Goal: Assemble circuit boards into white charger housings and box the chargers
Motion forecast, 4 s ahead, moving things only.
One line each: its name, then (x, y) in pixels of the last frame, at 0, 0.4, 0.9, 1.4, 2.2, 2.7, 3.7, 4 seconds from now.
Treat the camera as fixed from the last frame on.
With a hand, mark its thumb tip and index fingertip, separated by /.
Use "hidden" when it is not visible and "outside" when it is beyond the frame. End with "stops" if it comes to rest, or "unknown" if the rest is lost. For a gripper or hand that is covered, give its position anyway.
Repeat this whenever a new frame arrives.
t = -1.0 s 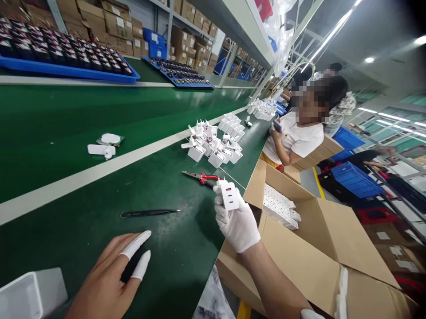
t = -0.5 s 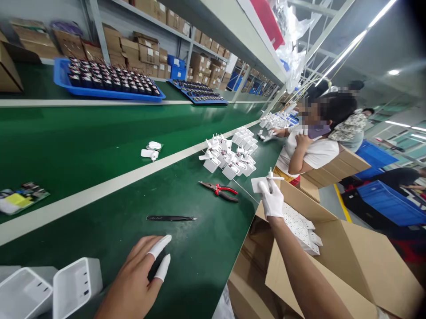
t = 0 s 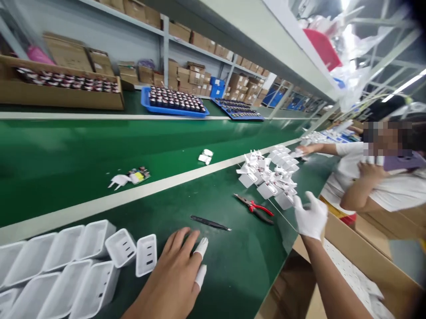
green circuit board with white plug cap: (136, 176) (136, 176) (162, 165) (206, 169) (230, 246) (216, 253) (199, 244) (199, 242)
white charger housing: (146, 254) (160, 256) (177, 258) (193, 259) (202, 258) stops
left hand: (188, 269)/(200, 259) (158, 292)/(175, 261) unknown
right hand: (293, 196)/(300, 190) (194, 185)/(190, 171) (162, 166)/(159, 165) (205, 165)/(203, 166) (247, 254)/(238, 225) (229, 269)/(230, 233) (214, 264)/(208, 233) (213, 264)/(206, 231)

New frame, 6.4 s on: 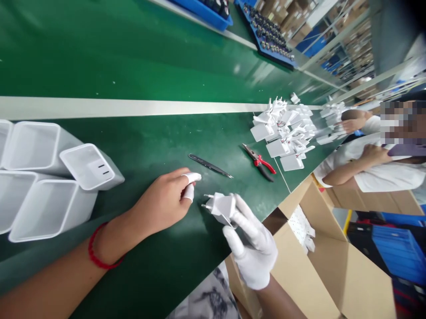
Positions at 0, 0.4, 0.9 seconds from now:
white charger housing: (224, 209) (227, 210) (231, 213)
right hand: (228, 225)/(233, 209) (229, 210)/(224, 191) (250, 211)/(246, 183)

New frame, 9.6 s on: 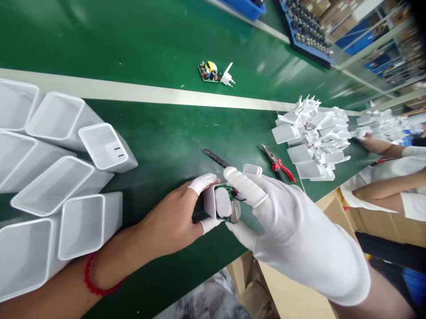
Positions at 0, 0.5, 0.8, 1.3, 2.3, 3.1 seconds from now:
white charger housing: (214, 202) (222, 205) (222, 194) (234, 198) (226, 210) (224, 216)
left hand: (212, 215)/(214, 178) (215, 215)/(216, 179) (205, 210)/(221, 176) (197, 198)/(200, 164) (198, 197)/(201, 166) (198, 212)/(218, 194)
right hand: (240, 206)/(228, 174) (240, 227)/(238, 201) (218, 208)/(224, 191) (206, 224)/(201, 198) (240, 205)/(233, 184) (261, 215)/(257, 183)

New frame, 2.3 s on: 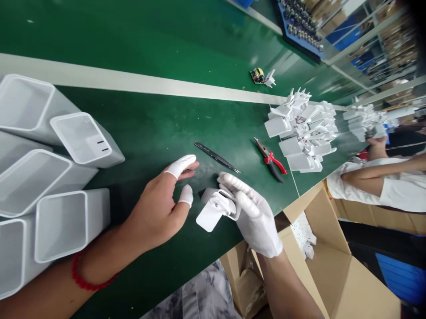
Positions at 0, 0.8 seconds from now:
left hand: (191, 191)/(193, 159) (190, 206)/(211, 188)
right hand: (232, 198)/(225, 178) (253, 206)/(249, 175)

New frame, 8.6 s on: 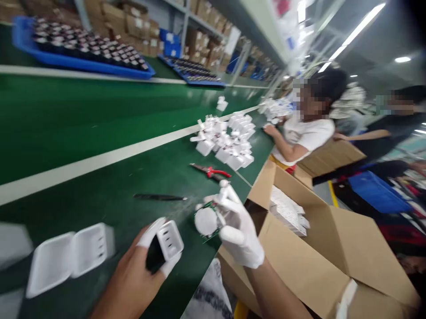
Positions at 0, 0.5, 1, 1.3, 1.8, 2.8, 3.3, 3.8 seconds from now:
green circuit board with white plug cap: (207, 222) (108, 249) (127, 238) (133, 234) (130, 235) hidden hidden hidden
white charger housing: (169, 241) (166, 245) (164, 247) (166, 246) (165, 247) (174, 243) (179, 240) (191, 239)
right hand: (224, 239)/(220, 186) (177, 258)/(190, 197) (172, 261)/(181, 204) (176, 260)/(187, 203) (177, 260)/(182, 207) unknown

